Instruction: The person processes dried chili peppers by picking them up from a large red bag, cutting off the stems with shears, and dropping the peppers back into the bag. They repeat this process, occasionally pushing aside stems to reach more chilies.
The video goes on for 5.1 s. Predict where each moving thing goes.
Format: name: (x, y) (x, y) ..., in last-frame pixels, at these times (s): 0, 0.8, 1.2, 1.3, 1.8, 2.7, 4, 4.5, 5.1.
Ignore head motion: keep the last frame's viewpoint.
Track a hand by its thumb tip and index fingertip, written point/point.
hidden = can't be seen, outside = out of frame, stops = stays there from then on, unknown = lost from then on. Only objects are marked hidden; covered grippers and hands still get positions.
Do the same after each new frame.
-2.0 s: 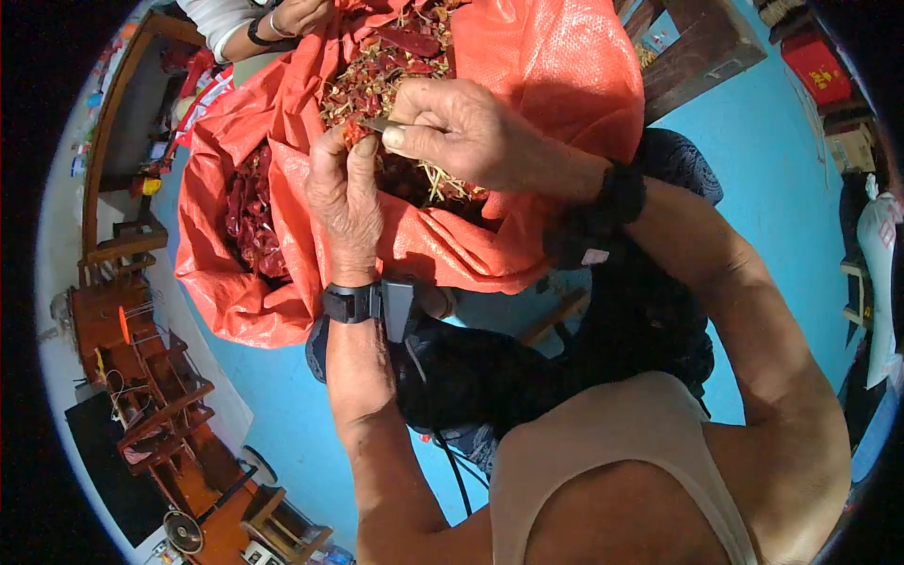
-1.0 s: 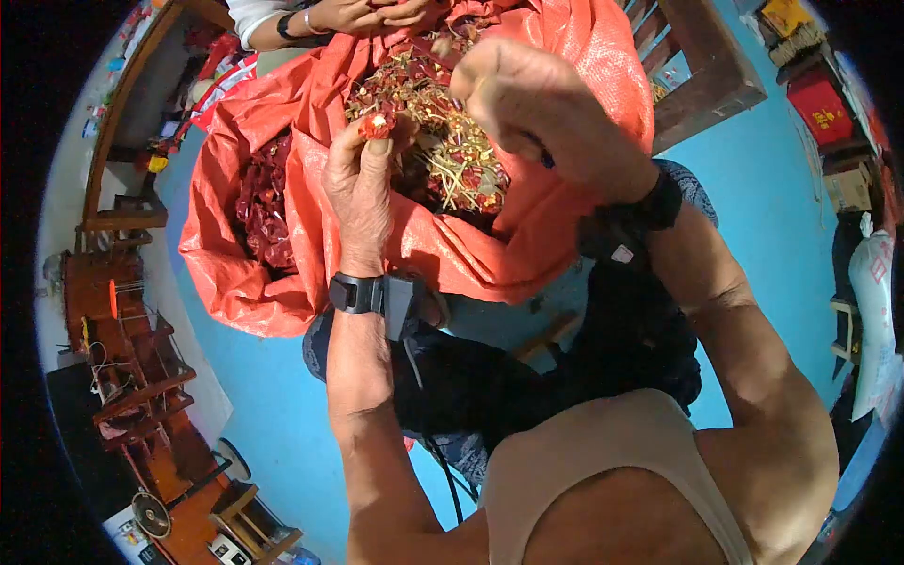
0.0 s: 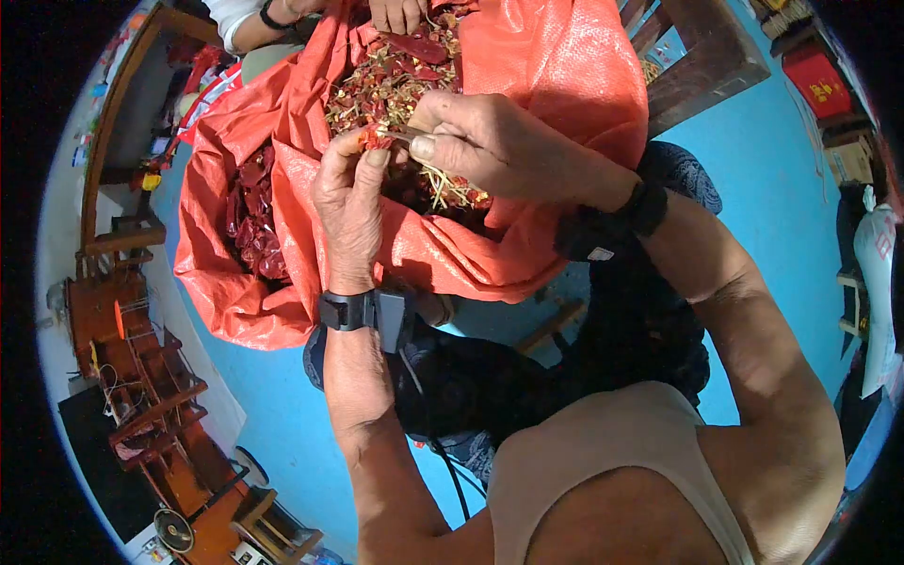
small blue-handled shears: (421, 136) (440, 131) (441, 136) (424, 137) (480, 80) (484, 65) (475, 69) (470, 66) (453, 124)
orange-red dried chili: (376, 137) (374, 138) (377, 141) (377, 141) (210, 181) hidden hidden hidden hidden
left hand: (377, 149)/(376, 132) (377, 150)/(369, 132) (385, 154)/(384, 138) (383, 152)/(384, 138) (224, 183)/(215, 172) (439, 151)/(450, 131) (461, 176)/(464, 168) (392, 127)/(391, 111) (417, 132)/(419, 121)
right hand: (425, 154)/(421, 135) (430, 148)/(438, 123) (432, 156)/(440, 131) (434, 151)/(432, 142) (460, 102)/(464, 83) (454, 89)/(472, 72) (465, 82)/(472, 63) (462, 82)/(467, 66) (441, 142)/(444, 124)

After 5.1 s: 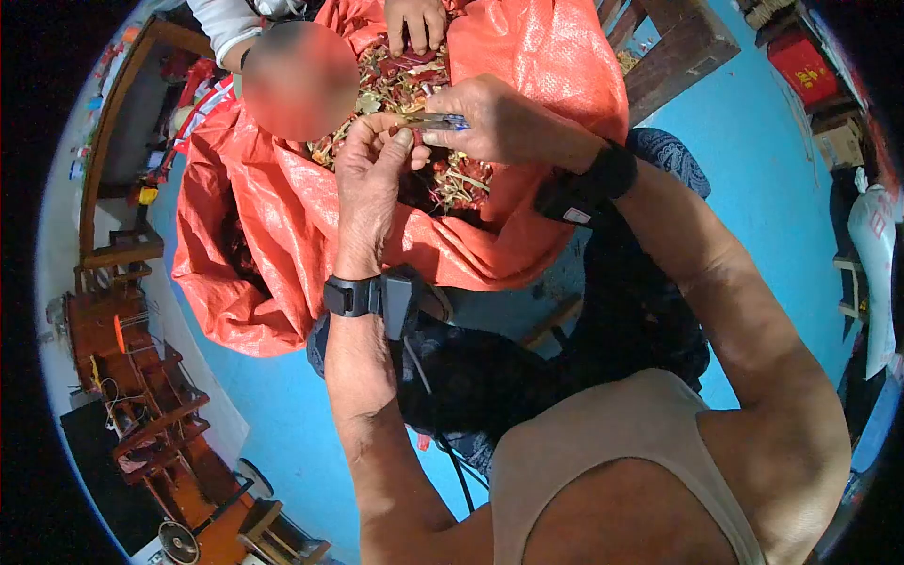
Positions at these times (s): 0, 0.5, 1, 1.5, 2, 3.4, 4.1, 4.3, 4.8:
small blue-handled shears: (441, 121) (435, 133) (445, 157) (442, 137) (412, 150) (421, 181) (428, 174) (421, 172) (440, 146)
dark red chili with green cap: (401, 136) (397, 146) (392, 159) (387, 173) (367, 158) (374, 199) (393, 184) (381, 193) hidden
left hand: (406, 130)/(408, 120) (421, 167)/(417, 158) (431, 204)/(425, 200) (373, 173)/(406, 181) (366, 160)/(387, 155) (353, 199)/(375, 235) (387, 185)/(413, 199) (368, 190)/(395, 209) (232, 205)/(215, 202)
right hand: (429, 138)/(431, 122) (419, 163)/(445, 151) (426, 201)/(460, 192) (395, 156)/(410, 185) (399, 166)/(391, 146) (402, 207)/(413, 185) (404, 190)/(427, 176) (402, 189)/(422, 182) (409, 130)/(434, 156)

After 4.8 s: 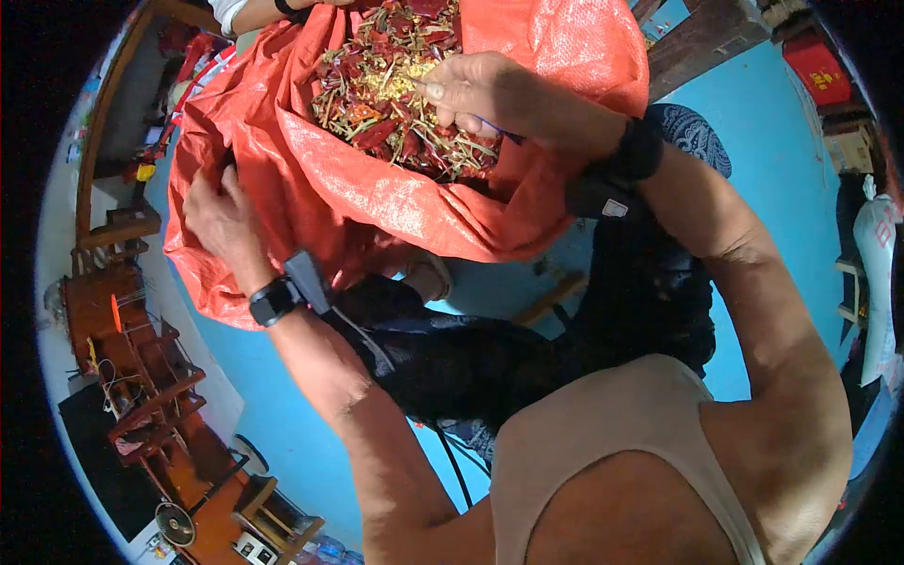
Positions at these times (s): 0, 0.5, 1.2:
small blue-handled shears: (455, 105) (441, 89) (421, 114)
dark red dried chili: (373, 134) (373, 118) (353, 117)
left hand: (226, 170)/(208, 168) (361, 128)/(357, 113) (345, 123)/(345, 98)
right hand: (422, 86)/(448, 116) (433, 103)/(422, 91) (419, 124)/(422, 119)

